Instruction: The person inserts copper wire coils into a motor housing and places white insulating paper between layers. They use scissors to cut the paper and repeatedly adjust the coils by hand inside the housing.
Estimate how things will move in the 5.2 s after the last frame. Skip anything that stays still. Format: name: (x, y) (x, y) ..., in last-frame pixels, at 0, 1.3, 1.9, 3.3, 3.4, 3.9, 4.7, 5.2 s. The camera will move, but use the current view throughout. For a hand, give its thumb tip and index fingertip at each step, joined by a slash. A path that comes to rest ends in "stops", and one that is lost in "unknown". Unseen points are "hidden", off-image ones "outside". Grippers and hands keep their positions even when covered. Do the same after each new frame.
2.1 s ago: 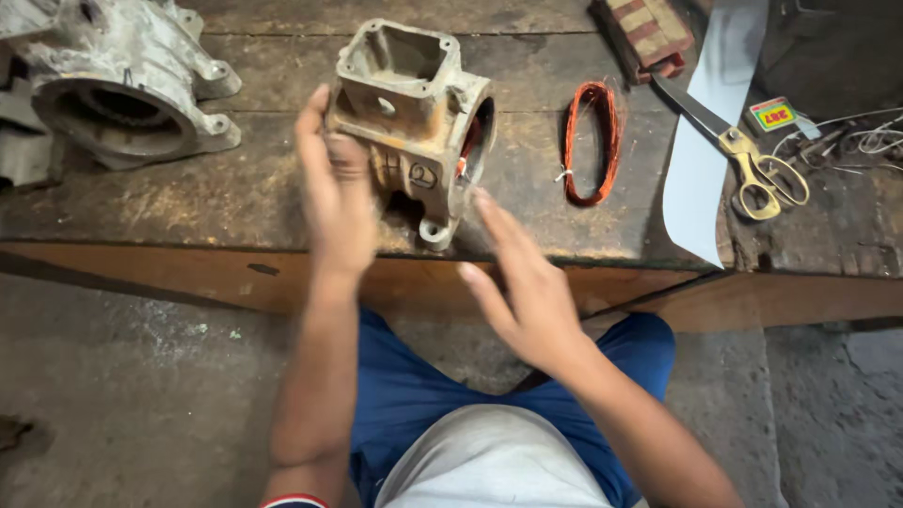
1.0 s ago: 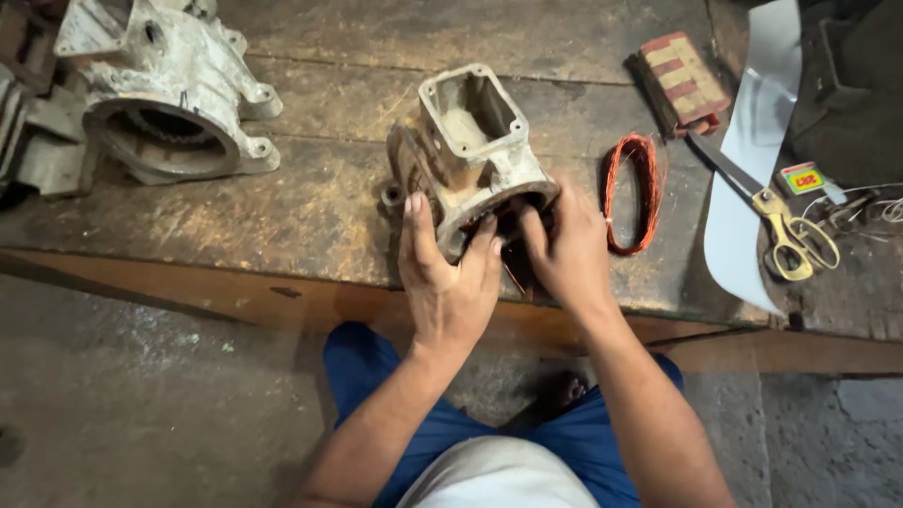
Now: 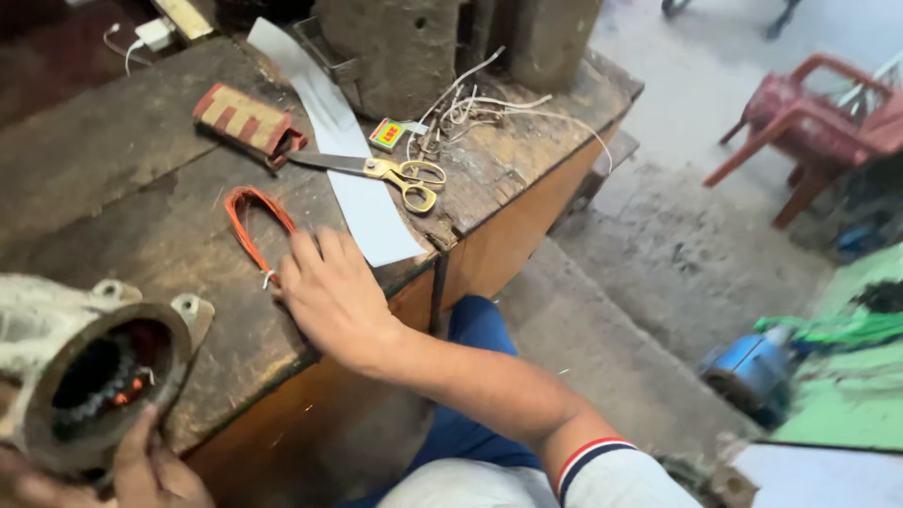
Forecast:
rusty beige motor housing: (78, 370) (57, 344) stops
copper wire coil: (262, 237) (305, 405) (338, 474) (279, 454) (324, 445) (339, 459) (324, 436) (369, 387)
left hand: (159, 418)/(156, 402) (205, 477)/(180, 374) (279, 486)/(331, 444) (299, 460)/(303, 477) (296, 462)/(300, 479) (308, 464)/(311, 488) (361, 451)/(329, 348) (338, 429)/(311, 359)
right hand: (284, 289)/(297, 260) (367, 355)/(343, 366) (372, 394)/(348, 396) (431, 403)/(426, 388) (414, 421)/(405, 403) (392, 441)/(398, 426) (414, 426)/(417, 411) (459, 386)/(453, 379)

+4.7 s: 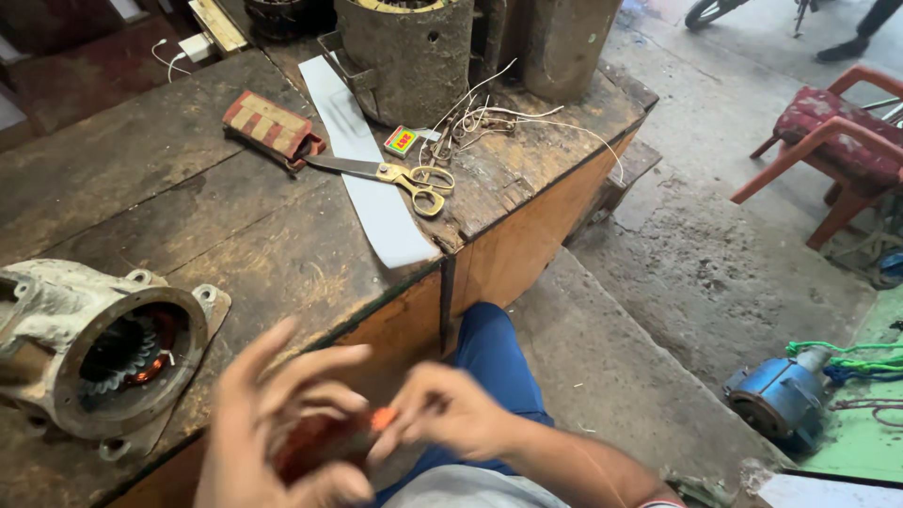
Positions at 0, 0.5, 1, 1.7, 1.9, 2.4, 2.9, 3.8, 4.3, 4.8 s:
copper wire coil: (327, 440) (368, 396) (343, 436) (352, 443) (362, 433) (362, 434) (340, 433) (286, 437) (249, 439) (240, 454)
left hand: (347, 452)/(318, 353) (336, 432)/(313, 367) (247, 483)/(270, 437) outside/(279, 397) (252, 493)/(283, 380) (305, 475)/(273, 400) (335, 474)/(240, 430) (270, 482)/(260, 453) (251, 483)/(261, 455) (214, 503)/(233, 469)
right hand: (414, 429)/(416, 414) (457, 386)/(452, 381) (419, 389)/(413, 390) (410, 408)/(400, 397) (420, 401)/(407, 376) (409, 394)/(400, 373) (413, 397)/(404, 385) outside/(205, 450) (288, 484)/(252, 433) (285, 496)/(252, 450)

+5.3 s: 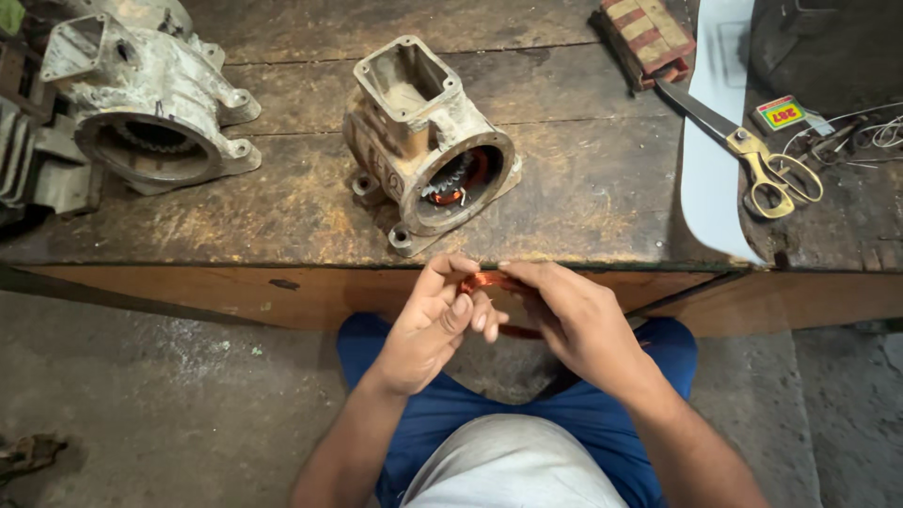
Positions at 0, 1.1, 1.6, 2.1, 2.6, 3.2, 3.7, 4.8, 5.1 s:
rusty beige motor housing: (426, 144) (426, 144) (426, 144) (430, 134) (439, 126) (433, 130) (431, 134) (434, 137) (432, 153)
copper wire coil: (505, 299) (514, 265) (525, 202) (493, 185) (518, 170) (521, 185) (531, 177) (507, 181) (499, 166)
left hand: (467, 303)/(481, 278) (498, 281)/(504, 272) (464, 284)/(470, 258) (326, 86)/(322, 91) (462, 214)/(442, 184) (454, 211)/(454, 192) (466, 219)/(468, 214) (346, 123)/(364, 105) (386, 129)/(393, 95)
right hand: (531, 307)/(513, 261) (495, 299)/(502, 271) (509, 232)/(523, 235) (481, 211)/(504, 212) (505, 200)/(520, 205) (513, 218)/(518, 240) (524, 207)/(528, 232) (492, 211)/(518, 210) (484, 197)/(510, 199)

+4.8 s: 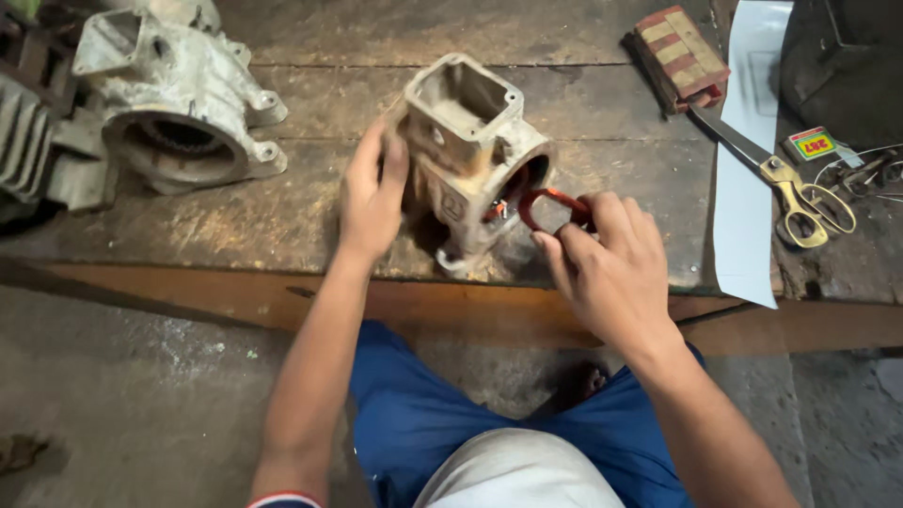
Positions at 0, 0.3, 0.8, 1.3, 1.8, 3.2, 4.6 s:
rusty beige motor housing: (470, 158) (466, 171) (457, 170) (458, 180) (458, 183) (460, 186) (459, 178)
copper wire coil: (556, 210) (545, 195) (525, 191) (522, 195) (534, 193) (528, 200) (526, 209)
left hand: (391, 145)/(400, 124) (425, 149)/(431, 115) (435, 177)/(456, 118) (412, 220)/(453, 178) (435, 220)/(471, 176) (438, 207)/(469, 164) (430, 173)/(451, 128)
right hand: (539, 240)/(565, 240) (529, 225)/(555, 228) (518, 216)/(544, 215) (511, 212)/(528, 215) (507, 208)/(532, 209) (517, 221)/(522, 195) (505, 219)/(509, 199)

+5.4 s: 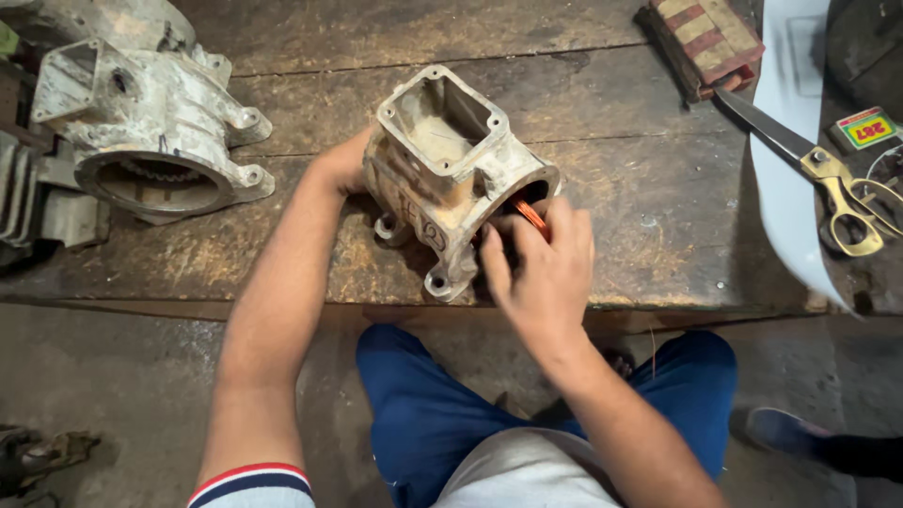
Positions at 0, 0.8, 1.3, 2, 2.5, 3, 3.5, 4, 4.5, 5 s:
copper wire coil: (528, 217) (510, 213) (507, 213) (517, 213) stops
brass-handled scissors: (823, 165) (823, 165) (823, 165) (823, 165) (841, 136) (727, 325) (664, 315) (671, 305) (680, 308) (746, 177)
long white insulating paper strip: (785, 144) (785, 144) (785, 144) (785, 144) (848, 135) (873, 124) outside outside outside outside
small white paper piece: hidden hidden hidden hidden hidden hidden hidden hidden (709, 238) (636, 322)
left hand: (428, 152)/(443, 124) (417, 182)/(439, 134) (419, 163)/(436, 121) (363, 125)/(350, 100) (803, 296)/(823, 277) (683, 184)/(678, 166) (692, 215)/(691, 199) (693, 218)/(692, 204) (721, 216)/(714, 221) (641, 246)/(631, 236)
right hand: (487, 231)/(500, 222) (525, 262)/(500, 223) (519, 263)/(495, 234) (689, 291)/(677, 245) (879, 190)/outside (706, 378)/(714, 377) (650, 375)/(642, 376) (652, 370)/(650, 373) (662, 373)/(651, 377) (762, 243)/(800, 220)

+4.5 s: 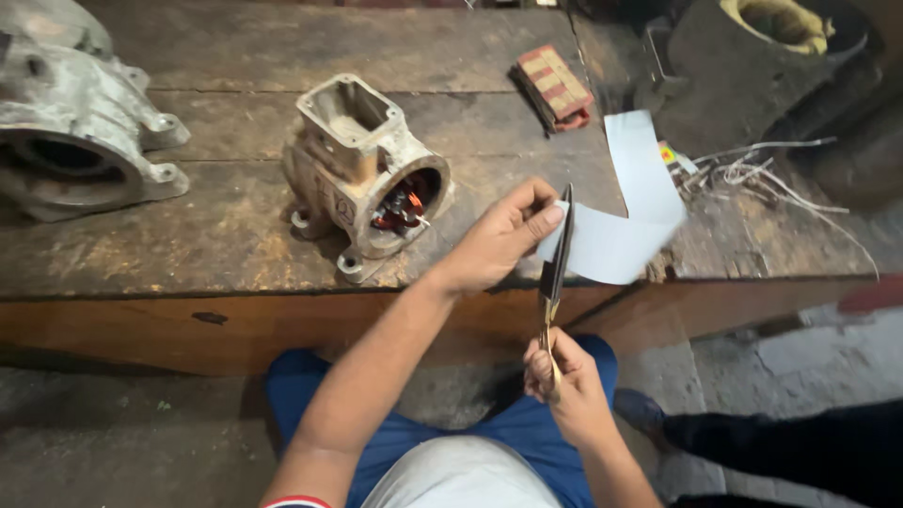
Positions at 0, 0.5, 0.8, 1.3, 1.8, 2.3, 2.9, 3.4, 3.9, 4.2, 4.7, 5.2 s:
rusty beige motor housing: (364, 174) (364, 174) (364, 174) (364, 174) (364, 174) (364, 174) (370, 182) (368, 179) (376, 174) (376, 176) (389, 164) (450, 174)
copper wire coil: (409, 205) (409, 205) (409, 205) (409, 205) (409, 205) (409, 205) (409, 205) (409, 205) (421, 202) (422, 208) (432, 199) (452, 219)
brass-handled scissors: (550, 306) (584, 203) (581, 190) stops
long white insulating paper strip: (649, 212) (632, 193) stops
small white paper piece: (552, 233) (503, 292) (469, 332) (440, 340) (435, 336) (390, 223) (392, 226) (396, 223) hidden hidden hidden hidden
left hand: (556, 215)/(555, 222) (505, 237)/(499, 232) (456, 320)/(458, 304) (435, 339)/(426, 331) (422, 321)/(412, 319) (271, 147)/(269, 124) (335, 183)/(352, 146) (333, 147)/(349, 124) (339, 175)/(354, 133) (330, 167)/(332, 122) (305, 100)/(327, 111) (451, 79)/(431, 88)
right hand: (535, 351)/(530, 360) (589, 240)/(609, 223) (485, 330)/(481, 309) (450, 354)/(450, 334) (449, 343)/(451, 325) (412, 239)/(406, 227) (403, 231)/(409, 214) (412, 235)/(417, 219) (407, 235)/(402, 213) (414, 244)/(405, 215) (509, 203)/(509, 192) (529, 202)/(533, 192)

